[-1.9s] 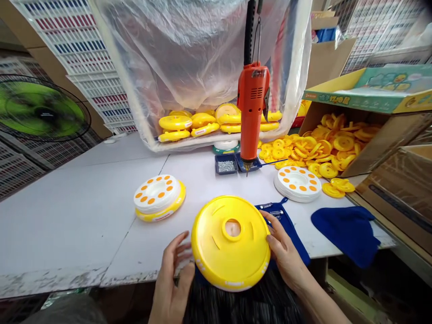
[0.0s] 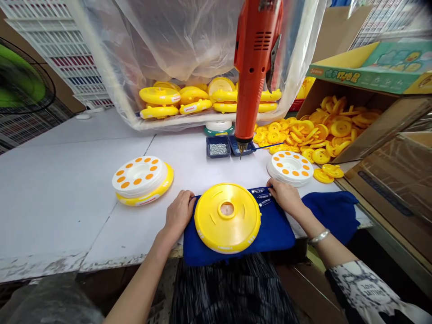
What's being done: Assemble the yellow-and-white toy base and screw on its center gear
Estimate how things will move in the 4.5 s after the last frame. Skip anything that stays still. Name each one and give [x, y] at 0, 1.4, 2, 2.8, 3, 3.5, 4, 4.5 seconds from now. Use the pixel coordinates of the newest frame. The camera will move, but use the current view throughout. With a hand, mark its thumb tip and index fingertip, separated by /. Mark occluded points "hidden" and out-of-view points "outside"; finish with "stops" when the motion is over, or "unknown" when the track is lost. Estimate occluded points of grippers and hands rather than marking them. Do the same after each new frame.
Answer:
thin blue paintbrush: [269, 146] [266, 130] [271, 128] [253, 179] [242, 182] [239, 185] [244, 182] [240, 184]
blue cloth mat with loop: [240, 228] [233, 220] stops
left hand: [194, 198]/[195, 201] [175, 226]/[178, 223] [174, 226]/[178, 222] [175, 226]/[179, 224] stops
right hand: [270, 189]/[268, 188] [260, 132]/[260, 137] [275, 122]/[273, 128] [276, 175]/[269, 179] [261, 179]/[257, 182] [257, 183]/[253, 185] [262, 181]/[258, 183] [256, 183]/[253, 186]

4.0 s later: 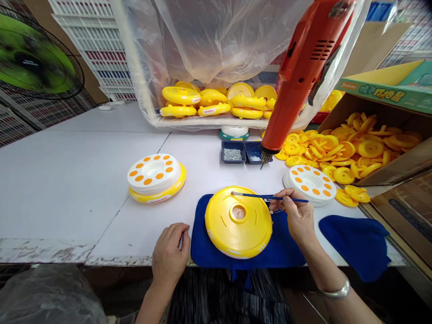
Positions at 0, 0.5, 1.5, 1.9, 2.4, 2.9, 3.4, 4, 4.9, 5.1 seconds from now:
thin blue paintbrush: [270, 197] [267, 199] [307, 218] [301, 215] [304, 227] [306, 227] [273, 223] [279, 231] [270, 223] [267, 224]
right hand: [284, 196]/[279, 197] [277, 197]/[273, 199] [323, 215]/[319, 218] [321, 216]/[315, 220] [322, 222]/[318, 228] [327, 225]/[322, 229] [288, 221]/[280, 224] [293, 223]/[286, 229] [289, 215]/[281, 222] [287, 216]/[279, 224]

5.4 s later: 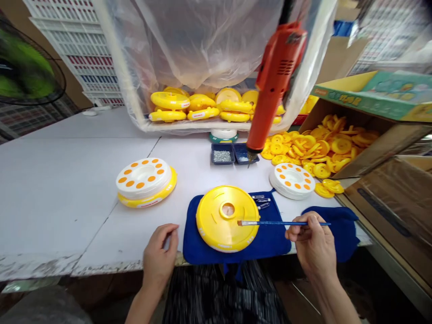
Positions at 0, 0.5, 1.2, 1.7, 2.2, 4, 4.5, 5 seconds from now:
white disc with orange dots: [292, 179] [292, 179] [333, 182] [188, 237] [167, 256] hidden hidden [190, 230]
thin blue paintbrush: [284, 223] [396, 247] outside [380, 254] [273, 246] [274, 145] [271, 149] [274, 153]
left hand: [174, 230]/[178, 227] [284, 196]/[293, 183] [343, 218]/[355, 174] [167, 243]/[168, 206] [123, 283]/[144, 223] unknown
right hand: [308, 213]/[303, 224] [431, 251]/[417, 260] outside [385, 236]/[366, 245] [278, 230]/[268, 239] [276, 136]/[274, 144] [270, 144]/[269, 148] [306, 150]/[302, 153]

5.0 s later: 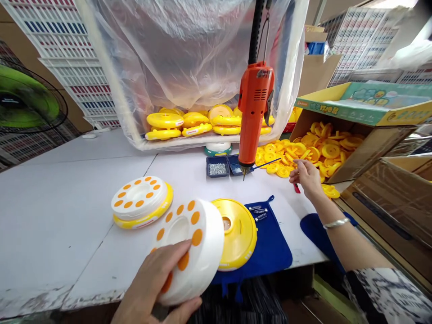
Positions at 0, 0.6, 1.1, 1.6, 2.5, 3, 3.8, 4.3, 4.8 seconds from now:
white disc with orange dots: [187, 250] [225, 222] [208, 215] [225, 222] [227, 226] [227, 225] [227, 225] [227, 225] [228, 231]
left hand: [191, 291]/[185, 245] [218, 254]/[240, 231] [207, 249]/[214, 214] [216, 252]/[237, 229] [202, 218]/[201, 208] unknown
right hand: [296, 159]/[293, 162] [278, 214]/[272, 205] [278, 219]/[272, 208] [273, 223]/[267, 212] [249, 223]/[244, 206] unknown

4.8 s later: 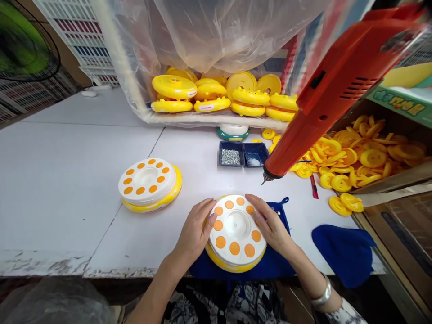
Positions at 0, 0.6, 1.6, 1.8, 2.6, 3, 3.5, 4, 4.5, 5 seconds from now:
left hand: [215, 214]/[219, 202] [207, 239]/[217, 225] [218, 232]/[222, 226] [219, 232]/[222, 227] [219, 214]/[220, 216] [230, 209]/[231, 208] [218, 219]/[228, 213] [215, 246]/[225, 242] [228, 257]/[238, 247] [239, 274]/[253, 242]
right hand: [254, 212]/[247, 198] [268, 231]/[258, 219] [257, 220]/[250, 215] [257, 217]/[250, 215] [247, 205]/[241, 204] [276, 228]/[265, 220] [269, 230]/[259, 222] [265, 243]/[256, 238] [261, 258]/[248, 254] [278, 250]/[276, 227]

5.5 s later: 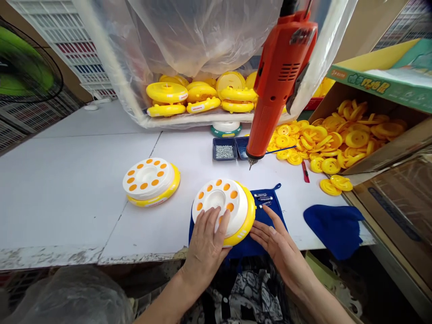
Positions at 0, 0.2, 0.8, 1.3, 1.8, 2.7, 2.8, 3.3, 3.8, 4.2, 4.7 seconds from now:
yellow round toy base: [231, 223] [224, 209] [215, 215] [214, 218] [215, 221] [219, 222] [218, 222] [218, 221] stops
white disc with orange dots: [219, 207] [210, 200] hidden hidden hidden hidden hidden hidden hidden hidden hidden
small dark battery: [266, 203] [266, 203] [266, 203] [264, 204] [255, 199] [238, 196] [238, 198] [243, 194] [237, 199] stops
left hand: [226, 238]/[231, 213] [218, 229]/[204, 198] [193, 219]/[193, 206] [191, 221]/[192, 209] [192, 223]/[193, 210] [198, 227]/[196, 208] [197, 227]/[196, 208] [197, 225]/[196, 207] [195, 225]/[197, 209] [197, 225]/[199, 206] [193, 220]/[194, 207]
right hand: [270, 225]/[264, 207] [266, 222]/[263, 198] [280, 207]/[274, 202] [269, 207]/[261, 206] [257, 197]/[257, 195] [242, 201]/[237, 197] [241, 202]/[237, 199] [246, 199]/[238, 196] [240, 196]/[235, 195] [240, 197]/[239, 198] [273, 195]/[270, 196]

